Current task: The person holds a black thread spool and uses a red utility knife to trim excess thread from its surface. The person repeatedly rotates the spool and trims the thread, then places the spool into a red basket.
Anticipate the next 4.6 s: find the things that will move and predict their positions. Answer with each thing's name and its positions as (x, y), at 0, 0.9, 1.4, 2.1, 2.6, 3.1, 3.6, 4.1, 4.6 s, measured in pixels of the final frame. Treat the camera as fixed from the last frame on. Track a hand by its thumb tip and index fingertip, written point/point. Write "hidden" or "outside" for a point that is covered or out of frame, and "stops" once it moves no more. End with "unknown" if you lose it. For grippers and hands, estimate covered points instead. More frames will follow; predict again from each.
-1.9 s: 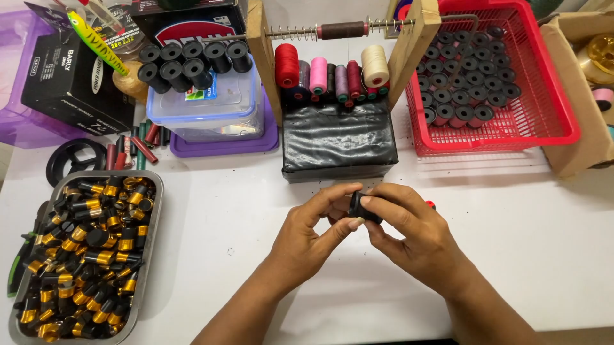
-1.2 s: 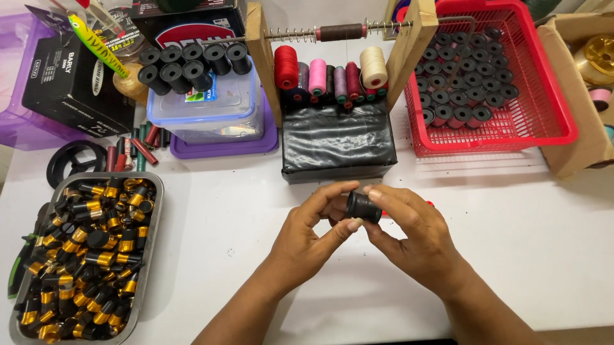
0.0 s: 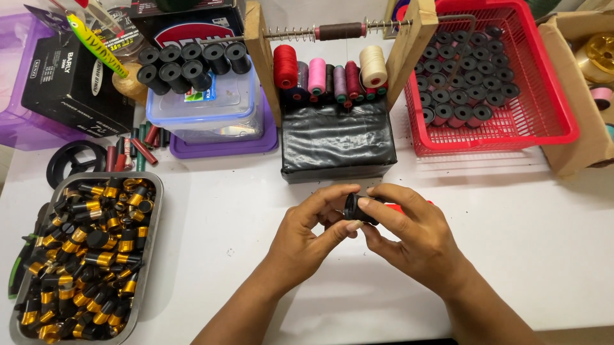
right hand: (367, 217)/(365, 203) (367, 218)/(370, 205) (367, 223)/(378, 201) (369, 222)/(371, 205) (367, 219)/(376, 202) (366, 218)/(375, 202) (370, 227)/(373, 205) stops

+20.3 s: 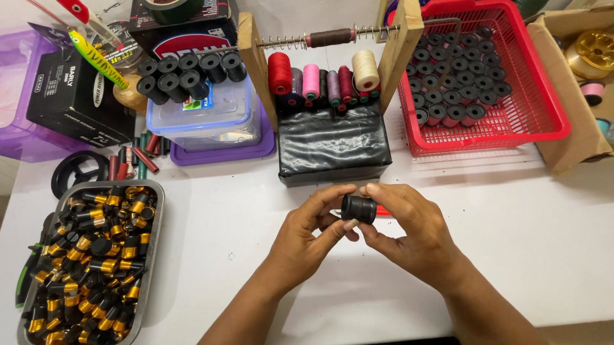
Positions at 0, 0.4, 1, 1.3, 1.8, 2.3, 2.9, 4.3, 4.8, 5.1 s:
black thread spool: (359, 209) (360, 210) (361, 210) (377, 218) (433, 172) (431, 162) (365, 187) (343, 239) stops
left hand: (353, 225)/(355, 190) (352, 225)/(355, 192) (350, 222)/(345, 178) (346, 215)/(338, 174) (356, 228)/(360, 221) (357, 236)/(360, 231) (301, 208)/(304, 209) (292, 183)/(296, 184) (294, 183)/(298, 185) (298, 184)/(301, 187)
right hand: (362, 219)/(372, 190) (366, 222)/(370, 194) (364, 221)/(372, 203) (382, 232)/(391, 207) (437, 187)/(452, 163) (439, 171)/(446, 151) (372, 195)/(371, 176) (351, 238)/(342, 227) (349, 243)/(343, 224) (348, 246)/(342, 220)

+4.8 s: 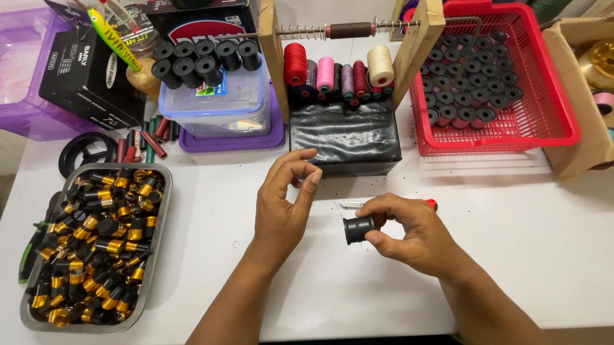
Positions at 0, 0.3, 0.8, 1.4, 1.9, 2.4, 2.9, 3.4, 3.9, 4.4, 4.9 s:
black thread spool: (360, 229) (361, 226) (372, 225) (426, 196) (424, 168) (401, 172) (376, 185) (356, 207) (354, 221) (364, 229) (378, 240)
left hand: (315, 172)/(318, 174) (319, 173)/(321, 177) (330, 181)/(330, 184) (357, 208)/(359, 194) (372, 224)/(375, 208) (371, 224)/(368, 222) (353, 215)/(349, 210) (333, 194)/(331, 193) (334, 196)/(330, 195) (347, 206)/(334, 207) (351, 251)/(333, 214)
right hand: (366, 235)/(360, 216) (365, 238)/(360, 211) (383, 235)/(376, 208) (441, 212)/(437, 184) (440, 175)/(432, 156) (411, 175)/(405, 163) (382, 191)/(379, 177) (361, 215)/(357, 193) (360, 230)/(354, 206) (373, 238)/(365, 213) (390, 250)/(378, 225)

